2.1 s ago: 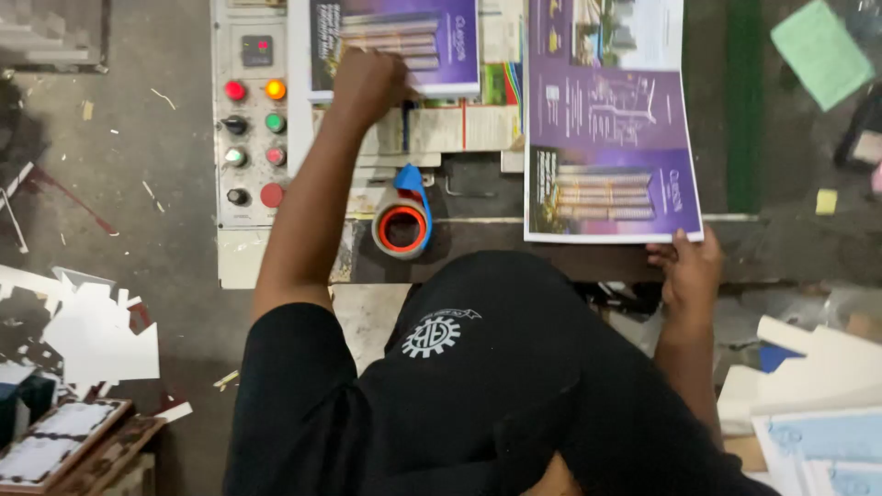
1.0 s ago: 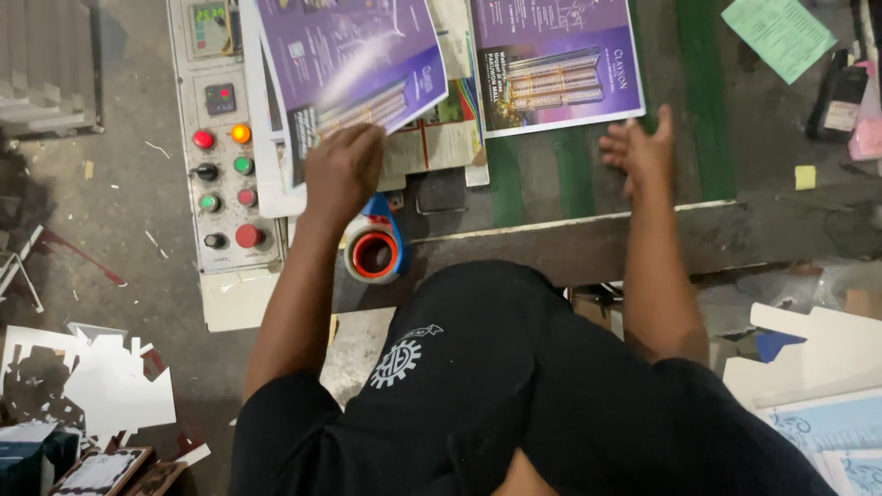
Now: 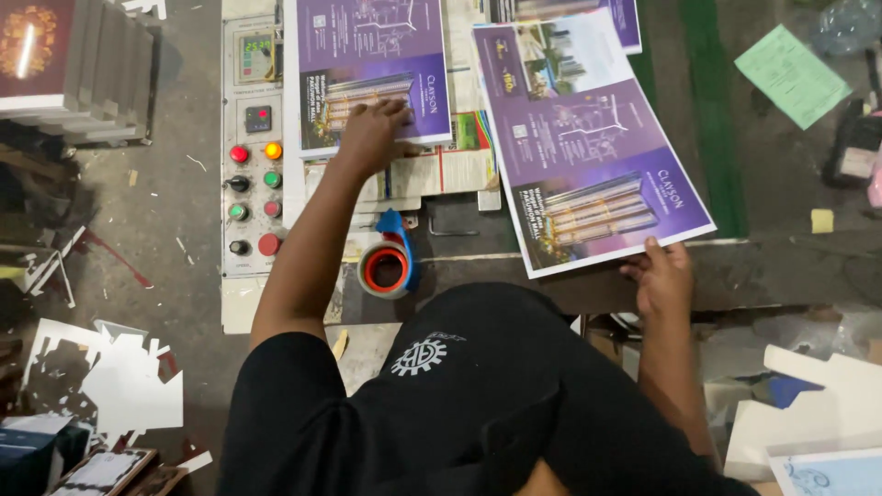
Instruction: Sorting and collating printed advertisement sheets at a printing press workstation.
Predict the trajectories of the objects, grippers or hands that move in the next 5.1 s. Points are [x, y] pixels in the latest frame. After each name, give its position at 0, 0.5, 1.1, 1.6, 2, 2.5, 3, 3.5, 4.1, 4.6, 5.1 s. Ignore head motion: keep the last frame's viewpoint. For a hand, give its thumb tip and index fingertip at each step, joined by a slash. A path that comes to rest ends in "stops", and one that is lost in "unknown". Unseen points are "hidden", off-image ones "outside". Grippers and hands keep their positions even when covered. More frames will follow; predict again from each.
purple advertisement sheet: [582, 138] [605, 161] [587, 117] [608, 45] [608, 45] hidden hidden hidden hidden hidden hidden
purple advertisement sheet: [372, 55] [365, 87] [415, 100] [463, 110] [541, 120] [603, 139] [602, 128] [606, 101] [606, 101] hidden hidden
purple advertisement sheet: hidden hidden hidden [361, 59] [361, 59] [404, 72] [445, 75] [474, 100] [525, 132] [596, 155] [599, 155]
purple advertisement sheet: hidden hidden hidden hidden hidden hidden hidden [365, 101] [365, 101] [396, 98] [418, 90]
left hand: [415, 153]/[409, 109] [379, 100]/[382, 99] [424, 155]/[420, 152] [526, 228]/[518, 209] [430, 145]/[419, 119] [390, 120]/[392, 114] [404, 122]/[400, 126] [462, 189]/[461, 179] [433, 156]/[433, 149] [405, 144]/[401, 129] [396, 119]/[396, 127]
right hand: [649, 236]/[649, 226] [646, 262]/[645, 257] [615, 182]/[611, 176] [530, 207]/[524, 206] [620, 220]/[616, 212] [654, 258]/[649, 254] [637, 234]/[633, 227] [593, 228]/[591, 215] [598, 222]/[591, 217] [660, 262]/[654, 257] [652, 266]/[646, 262]

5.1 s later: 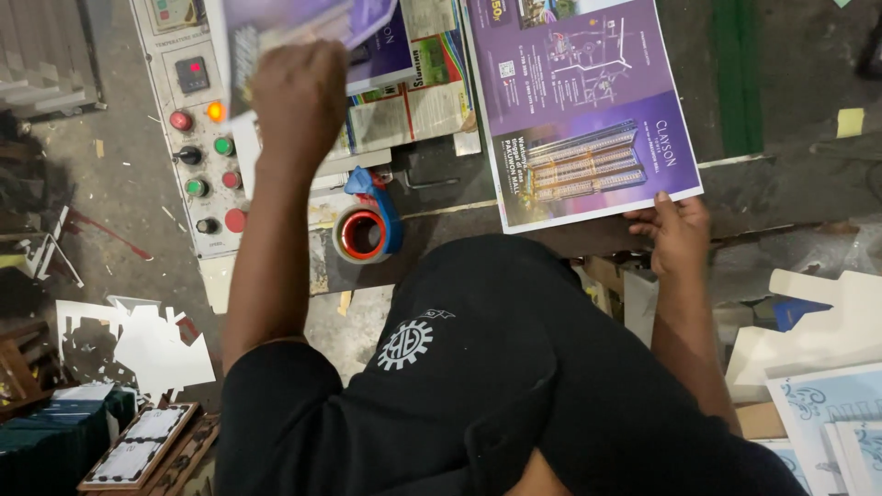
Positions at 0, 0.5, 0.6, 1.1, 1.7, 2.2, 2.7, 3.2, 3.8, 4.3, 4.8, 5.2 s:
purple advertisement sheet: [579, 80] [564, 45] [570, 28] [570, 28] hidden hidden hidden hidden hidden hidden hidden hidden
purple advertisement sheet: [303, 28] [324, 40] [328, 48] [408, 73] [572, 75] [594, 85] [575, 71] [570, 28] [570, 28] hidden hidden hidden
purple advertisement sheet: hidden hidden [247, 48] [247, 48] [313, 40] [262, 30] [341, 50] [369, 66] [479, 74] [579, 80] [566, 81] [557, 57]
purple advertisement sheet: hidden hidden hidden hidden hidden hidden hidden [259, 54] [259, 54] [307, 49] [281, 39] [316, 53]
left hand: [334, 54]/[337, 65] [377, 91]/[374, 88] [394, 109]/[391, 99] [502, 177]/[501, 159] [372, 93]/[364, 50] [310, 22]/[311, 28] [386, 87]/[379, 89] [445, 135]/[439, 123] [401, 102]/[400, 89] [353, 87]/[343, 69] [309, 55]/[314, 59] [368, 87]/[365, 87]
right hand: [659, 191]/[652, 187] [643, 138]/[637, 130] [639, 150]/[646, 135] [549, 157]/[538, 150] [674, 179]/[665, 171] [675, 196]/[668, 189] [648, 156]/[643, 150] [582, 162]/[576, 147] [603, 155]/[596, 146] [677, 186]/[667, 183] [660, 186]/[656, 180] [646, 139]/[642, 135]

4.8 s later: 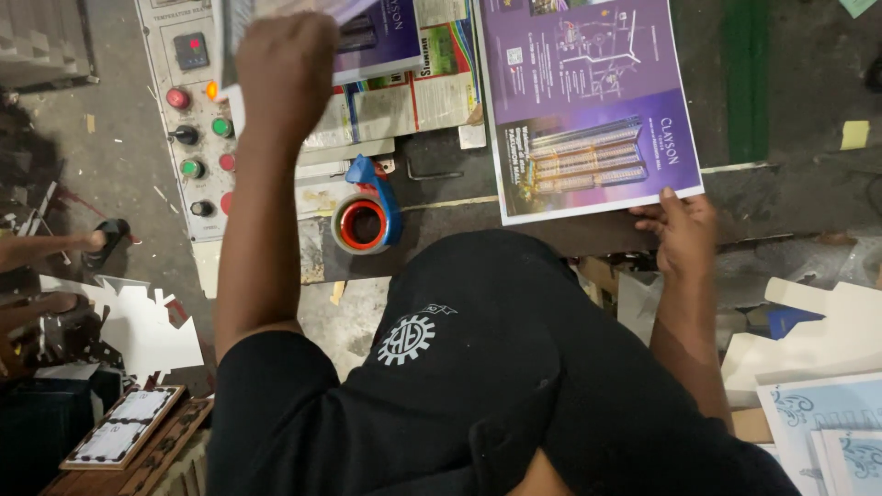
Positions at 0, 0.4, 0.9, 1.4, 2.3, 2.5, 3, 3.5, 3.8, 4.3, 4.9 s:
purple advertisement sheet: [586, 76] [577, 50] [615, 13] [615, 13] hidden hidden hidden hidden hidden hidden hidden
purple advertisement sheet: [296, 17] [334, 32] [418, 54] [525, 60] [614, 77] [601, 69] [587, 25] [587, 25] [587, 25] hidden hidden
purple advertisement sheet: hidden hidden [274, 31] [274, 31] [309, 7] [359, 22] [364, 38] [445, 59] [540, 60] [619, 77] [594, 67]
purple advertisement sheet: hidden hidden hidden hidden hidden hidden [260, 35] [260, 35] [260, 35] [316, 8] [360, 16]
left hand: [319, 36]/[323, 41] [378, 73]/[374, 73] [509, 172]/[494, 164] [392, 72]/[379, 38] [338, 35]/[343, 38] [381, 69]/[379, 72] [417, 110]/[415, 97] [496, 152]/[492, 136] [395, 72]/[381, 38] [343, 44]/[336, 22] [372, 62]/[373, 67]
right hand: [667, 188]/[664, 182] [656, 140]/[652, 135] [536, 163]/[523, 163] [635, 160]/[627, 155] [674, 196]/[668, 187] [652, 182]/[649, 175] [631, 156]/[633, 141] [567, 148]/[556, 142] [644, 162]/[635, 154] [688, 194]/[680, 185] [654, 179]/[648, 172]

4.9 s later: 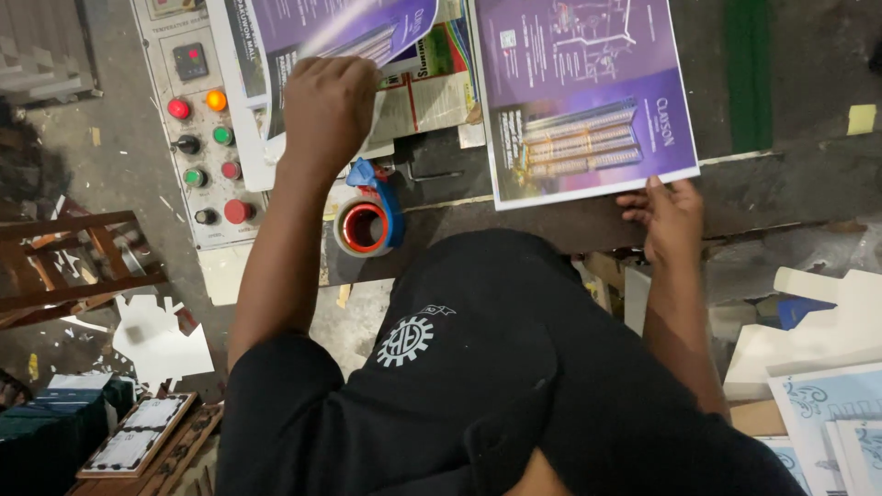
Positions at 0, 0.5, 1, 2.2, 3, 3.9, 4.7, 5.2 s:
purple advertisement sheet: [582, 69] [572, 24] [572, 24] hidden hidden hidden hidden hidden
purple advertisement sheet: [345, 30] [342, 36] [425, 54] [595, 79] [571, 25] hidden hidden hidden
purple advertisement sheet: hidden [248, 47] [248, 47] [268, 25] [330, 81] [505, 80] [520, 63] [472, 17]
purple advertisement sheet: hidden hidden hidden hidden [253, 54] [299, 57] [315, 45] [339, 50]
left hand: [365, 72]/[366, 76] [400, 98]/[396, 91] [519, 173]/[508, 159] [323, 24]/[321, 32] [491, 153]/[478, 146] [364, 74]/[350, 39] [365, 75]/[362, 76] [406, 102]/[402, 91]
right hand: [653, 176]/[647, 170] [639, 143]/[638, 129] [544, 148]/[533, 146] [668, 187]/[662, 184] [556, 155]/[548, 142] [673, 178]/[664, 170] [652, 172]/[644, 169] [636, 142]/[640, 128]

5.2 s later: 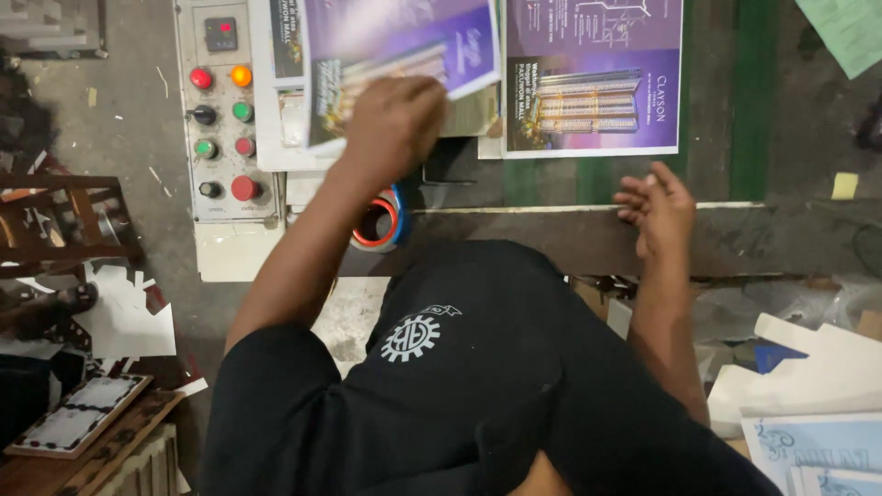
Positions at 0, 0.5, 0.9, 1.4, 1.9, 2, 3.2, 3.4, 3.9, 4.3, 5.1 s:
purple advertisement sheet: [400, 48] [474, 68] [588, 72] [621, 108] [610, 96] [607, 89] [675, 30] hidden hidden hidden hidden
purple advertisement sheet: [287, 39] [287, 39] [287, 39] [360, 23] [430, 20] [434, 26] [582, 80] [619, 95] [627, 107] [606, 93] [620, 50]
purple advertisement sheet: hidden hidden hidden hidden hidden hidden [352, 21] [354, 25] outside [393, 20] [467, 56]
left hand: [446, 108]/[443, 97] [523, 170]/[518, 155] [415, 72]/[404, 22] [376, 36]/[377, 26] [405, 62]/[402, 70] [416, 70]/[412, 73] [419, 76]/[415, 44] [409, 82]/[403, 37] [362, 5]/[367, 3] [431, 65]/[421, 71] [543, 181]/[532, 161]
right hand: [649, 176]/[653, 163] [575, 165]/[567, 163] [675, 187]/[668, 181] [690, 228]/[682, 222] [665, 200]/[658, 195] [660, 182]/[654, 177] [653, 187]/[651, 179] [678, 204]/[674, 199] [679, 221]/[673, 216] [649, 186]/[644, 181] [559, 160]/[546, 156]

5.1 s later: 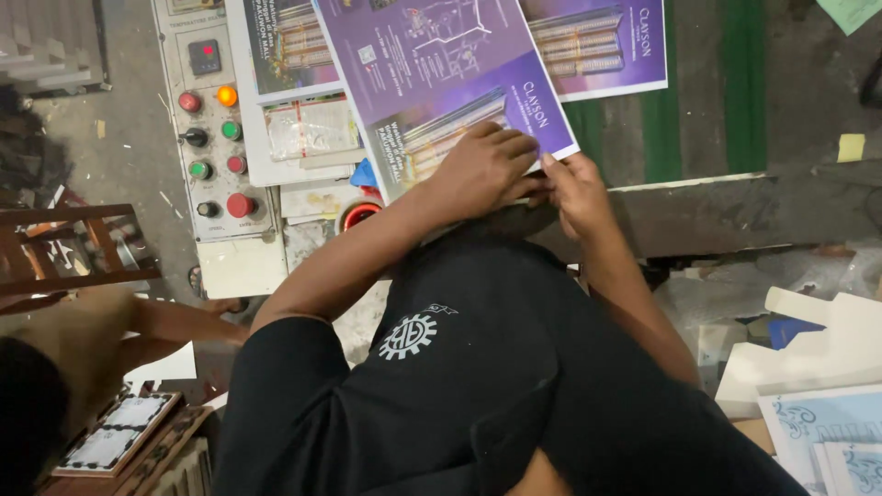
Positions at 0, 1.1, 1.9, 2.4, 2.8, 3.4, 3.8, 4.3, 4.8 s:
purple advertisement sheet: [441, 62] [616, 93] [597, 60] [597, 60] [597, 60] hidden hidden hidden hidden
purple advertisement sheet: [289, 41] hidden [369, 38] [449, 70] [558, 83] [610, 104] [597, 98] [581, 60] [581, 60]
purple advertisement sheet: hidden hidden hidden [327, 40] [327, 40] [328, 18] [407, 12] [398, 1] [431, 26]
right hand: [552, 155]/[539, 153] [684, 205]/[678, 199] [655, 153]/[651, 143] [548, 164]/[535, 165] [646, 166]/[642, 158] [681, 203]/[674, 199] [666, 199]/[658, 195] [650, 160]/[650, 146] [547, 147]/[534, 152]

